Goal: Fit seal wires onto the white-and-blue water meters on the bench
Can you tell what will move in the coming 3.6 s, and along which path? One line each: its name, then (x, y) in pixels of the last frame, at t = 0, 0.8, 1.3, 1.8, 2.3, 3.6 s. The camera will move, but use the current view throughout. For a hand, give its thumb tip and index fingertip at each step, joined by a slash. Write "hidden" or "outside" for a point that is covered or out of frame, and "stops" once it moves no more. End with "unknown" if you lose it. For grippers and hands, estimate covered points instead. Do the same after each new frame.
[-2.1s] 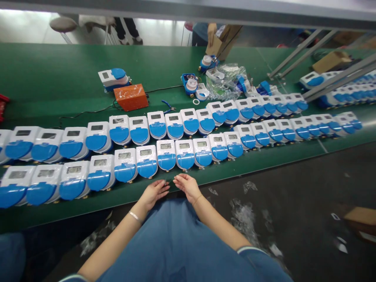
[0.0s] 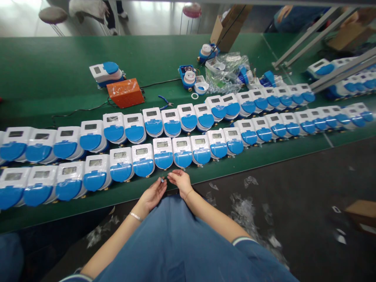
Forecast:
left hand: (161, 180)/(162, 178) (160, 179)/(161, 179) (165, 179)/(164, 179) (166, 179)/(166, 179) (169, 178)/(168, 179) (167, 173)/(166, 176)
right hand: (169, 173)/(173, 172) (168, 173)/(172, 172) (171, 172)/(170, 172) (170, 179)/(171, 180) (171, 180)/(171, 186) (168, 178)/(170, 180)

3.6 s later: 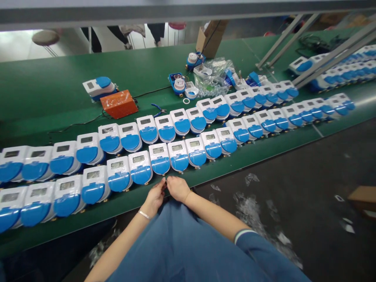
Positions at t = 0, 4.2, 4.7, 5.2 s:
thin seal wire with small seal: (165, 180) hidden (159, 197) (145, 187)
right hand: (167, 183)/(168, 184) (174, 179)/(170, 176) (173, 185)/(172, 184) (149, 190)/(149, 191)

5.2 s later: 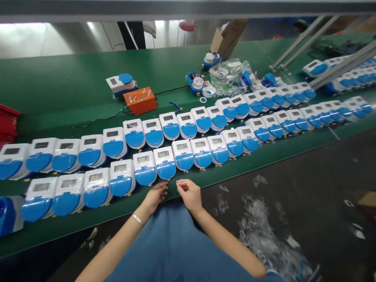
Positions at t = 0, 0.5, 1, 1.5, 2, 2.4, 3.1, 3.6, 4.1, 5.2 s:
thin seal wire with small seal: (172, 183) (170, 182) (170, 182) (168, 182) (177, 190) (169, 192) (166, 196) (164, 194) (166, 196) (169, 193)
left hand: (167, 187)/(168, 184) (169, 182)/(169, 180) (169, 182)/(168, 180) (170, 183)/(168, 186) (163, 193)/(164, 189) (164, 198)/(166, 192) (167, 201)/(163, 195) (166, 198)/(163, 192) (164, 196)/(164, 194) (169, 192)/(169, 193)
right hand: (179, 185)/(178, 186) (175, 185)/(172, 186) (174, 183)/(171, 185) (167, 181)/(168, 183) (182, 195)/(182, 195) (173, 187)/(174, 187) (169, 191)/(171, 192) (166, 193)/(169, 193) (170, 186)/(166, 189) (171, 194)/(170, 200)

